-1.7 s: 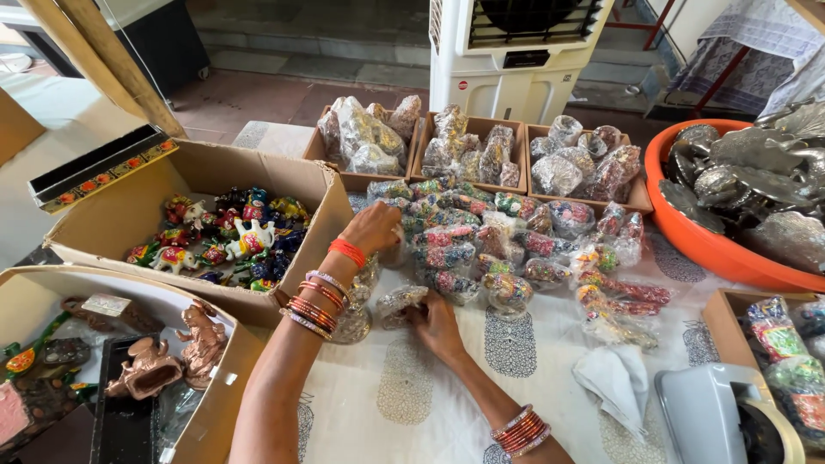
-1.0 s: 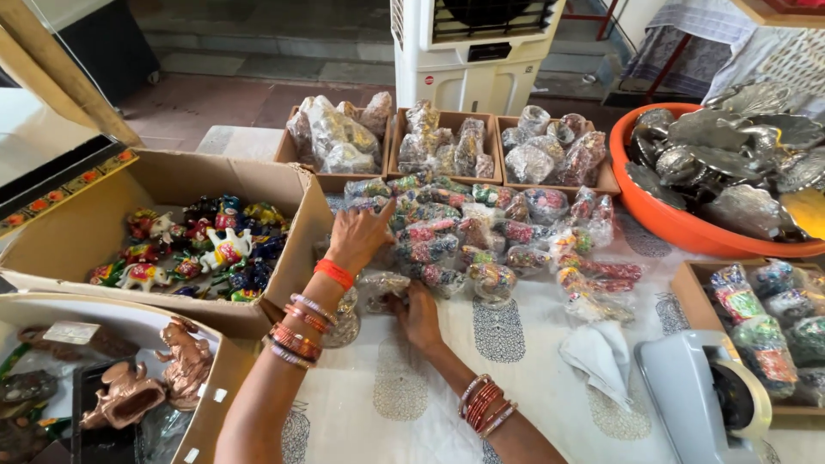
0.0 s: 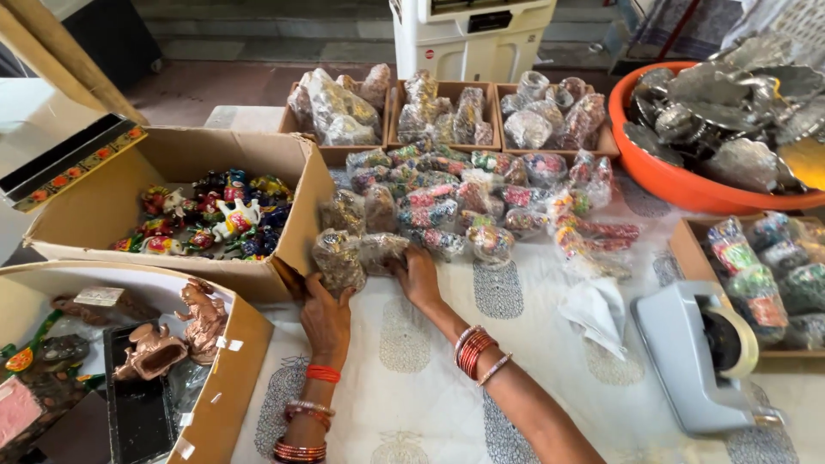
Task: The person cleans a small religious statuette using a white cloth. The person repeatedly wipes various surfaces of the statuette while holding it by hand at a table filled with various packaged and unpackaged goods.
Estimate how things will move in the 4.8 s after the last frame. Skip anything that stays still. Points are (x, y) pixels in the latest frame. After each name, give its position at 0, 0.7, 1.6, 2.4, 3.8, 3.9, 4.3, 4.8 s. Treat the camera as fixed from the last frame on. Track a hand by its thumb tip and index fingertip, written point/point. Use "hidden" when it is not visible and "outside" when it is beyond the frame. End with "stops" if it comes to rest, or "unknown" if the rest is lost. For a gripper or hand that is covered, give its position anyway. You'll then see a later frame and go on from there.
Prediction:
copper-colored religious statuette: (151, 353) (151, 353) (151, 353) (151, 353) (140, 443) (138, 457) (432, 305) (490, 336)
white cloth: (596, 312) (596, 312) (596, 312) (596, 312) (596, 312) (596, 312) (589, 319) (577, 303)
small plastic-wrapped figurine: (382, 253) (385, 255) (355, 276) stops
large plastic-wrapped golden figurine: (338, 262) (335, 256) (307, 280) stops
left hand: (353, 292)/(319, 275) (347, 288)/(317, 264) (260, 363)/(239, 332) outside unknown
right hand: (392, 263)/(401, 264) (395, 265)/(406, 264) (314, 379)/(295, 336) (424, 417)/(408, 381) (430, 434)/(418, 392) (429, 432)/(418, 391) (554, 346)/(587, 312) (579, 340)/(584, 318)

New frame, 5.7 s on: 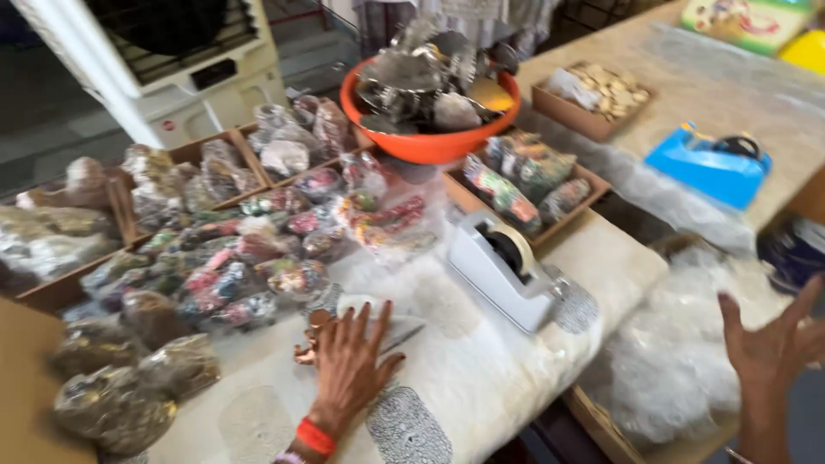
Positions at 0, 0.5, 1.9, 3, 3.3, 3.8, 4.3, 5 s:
copper-colored religious statuette: (316, 338) (316, 338) (316, 338) hidden hidden (287, 329) (281, 332) hidden
white cloth: (382, 325) (351, 314) (355, 256) (299, 326) (302, 344) (296, 357) (297, 356) (293, 339)
left hand: (403, 353)/(387, 300) (350, 326)/(340, 328) (258, 294)/(254, 281) (274, 330)/(292, 309) (236, 333)/(288, 303) (223, 338)/(276, 320) (211, 340)/(272, 316) (228, 329)/(306, 301)
right hand: (721, 298)/(819, 281) (737, 343)/(739, 331) (355, 259)/(347, 246) (310, 359)/(295, 301) (318, 400)/(284, 350) (300, 425)/(276, 365) (304, 423)/(278, 368) (300, 392)/(265, 344)

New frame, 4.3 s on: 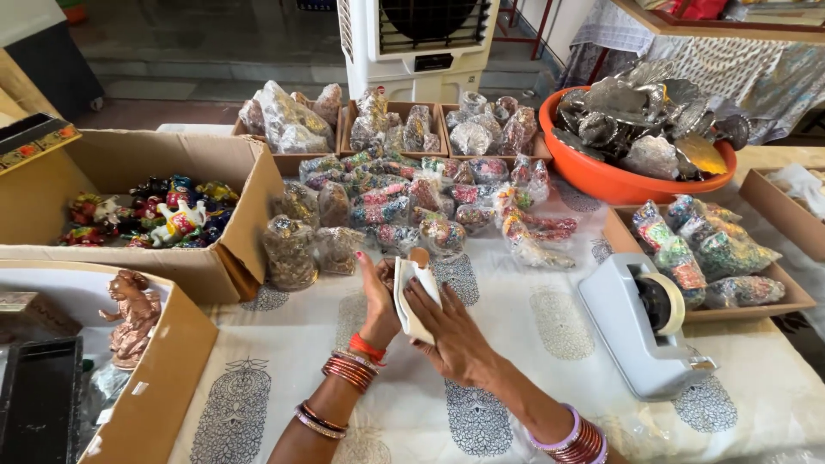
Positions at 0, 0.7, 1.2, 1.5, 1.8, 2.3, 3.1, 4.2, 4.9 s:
copper-colored religious statuette: (410, 273) hidden hidden hidden hidden (381, 257) (393, 276) (387, 273) (390, 259)
white cloth: (414, 298) (415, 283) (403, 266) (401, 268) (374, 288) (387, 279) (411, 252) (416, 261) (405, 281)
left hand: (358, 255)/(402, 262) (382, 249)/(434, 261) (359, 239)/(416, 241) (353, 241)/(404, 243) (324, 241)/(384, 246) (325, 240)/(375, 242) (367, 236)/(410, 251) (354, 243)/(390, 257) (360, 252)/(382, 253)
right hand: (408, 343)/(408, 291) (412, 320)/(407, 269) (400, 300)/(392, 255) (401, 309)/(391, 260) (384, 330)/(366, 279) (385, 319)/(386, 269) (405, 293)/(407, 243) (400, 298)/(411, 252) (388, 324)/(406, 270)

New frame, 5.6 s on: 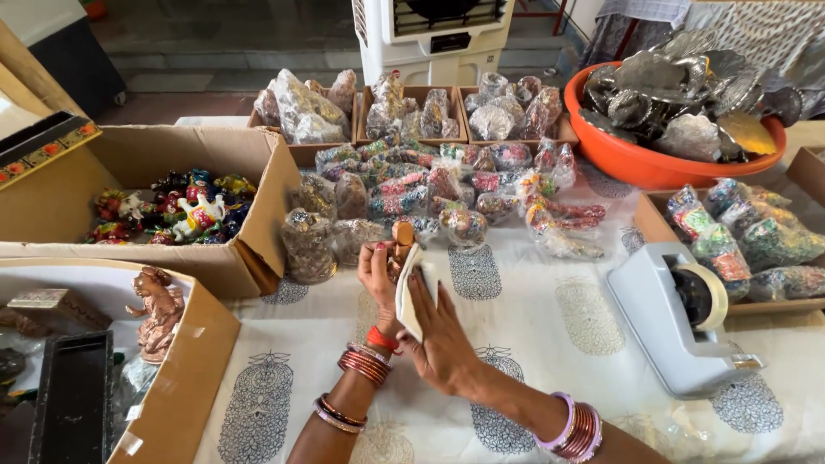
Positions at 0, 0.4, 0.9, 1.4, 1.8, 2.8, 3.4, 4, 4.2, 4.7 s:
copper-colored religious statuette: (400, 253) (407, 261) (416, 270) (425, 259) (429, 257) (435, 263) (424, 266) (417, 262) (423, 271) (437, 291)
white cloth: (411, 291) (417, 274) (447, 245) (454, 273) (458, 265) (462, 269) (444, 265) (435, 273) (450, 255) (455, 251)
left hand: (381, 245)/(392, 250) (390, 255)/(402, 256) (395, 252)/(404, 254) (417, 254)/(411, 248) (429, 257)/(423, 249) (421, 257)/(417, 247) (425, 257)/(424, 256) (414, 252)/(416, 241) (435, 264)/(441, 257) (440, 264)/(447, 260)
right hand: (398, 334)/(408, 281) (402, 321)/(413, 266) (436, 262)/(447, 245) (453, 266)/(433, 267) (438, 277)/(434, 262) (466, 259)/(435, 263) (426, 290)/(438, 245) (414, 303)/(439, 249) (431, 279)/(451, 234) (444, 273)/(457, 243)

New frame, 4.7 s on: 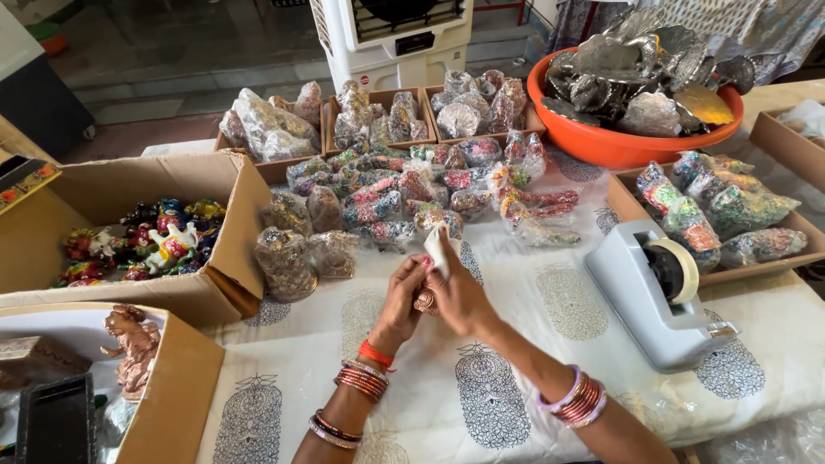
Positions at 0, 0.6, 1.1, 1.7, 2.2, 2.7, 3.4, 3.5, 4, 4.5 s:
copper-colored religious statuette: (424, 291) (397, 267) (393, 262) (398, 267) (400, 259) (403, 264) (408, 271) (419, 270) (430, 267) (404, 263)
white cloth: (437, 250) (416, 266) (408, 275) (415, 271) (414, 273) (415, 271) (430, 259) (438, 253) (451, 241) (423, 254)
left hand: (424, 264)/(431, 259) (390, 249)/(404, 253) (382, 247)/(404, 243) (387, 252)/(410, 251) (388, 256)/(408, 249) (400, 262)/(414, 260) (394, 267)/(410, 263) (400, 265)/(417, 258) (414, 264)/(427, 261) (385, 242)/(413, 236)
right hand: (427, 273)/(440, 242) (407, 310)/(411, 257) (398, 317)/(405, 261) (406, 308)/(415, 256) (396, 317)/(413, 260) (391, 320)/(407, 259) (415, 287)/(427, 242) (424, 271)/(431, 236) (435, 264)/(447, 224) (410, 301)/(419, 243)

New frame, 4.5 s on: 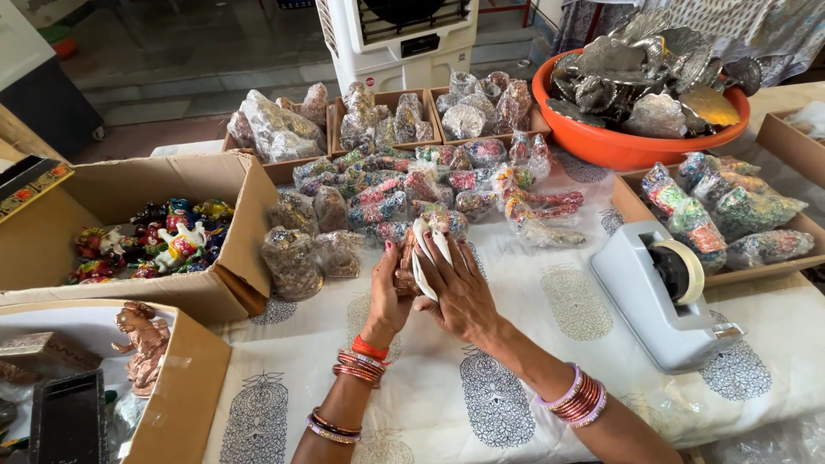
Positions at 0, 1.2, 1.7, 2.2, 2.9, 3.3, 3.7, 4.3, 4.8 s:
white cloth: (427, 256) (422, 262) (431, 258) (412, 274) (428, 262) (434, 267) (435, 265) (440, 251) (425, 262)
left hand: (389, 244)/(417, 238) (383, 249)/(407, 246) (392, 248)/(417, 245) (378, 250)/(402, 244) (389, 253)/(407, 245) (396, 255)/(406, 247) (397, 258)/(405, 249) (404, 255)/(417, 247) (392, 260)/(399, 249)
right hand: (413, 303)/(422, 246) (408, 300)/(415, 252) (419, 292)/(428, 241) (398, 314)/(407, 262) (414, 295)/(425, 248) (420, 292)/(419, 254) (423, 288)/(413, 255) (440, 265)/(436, 238) (415, 293)/(417, 245)

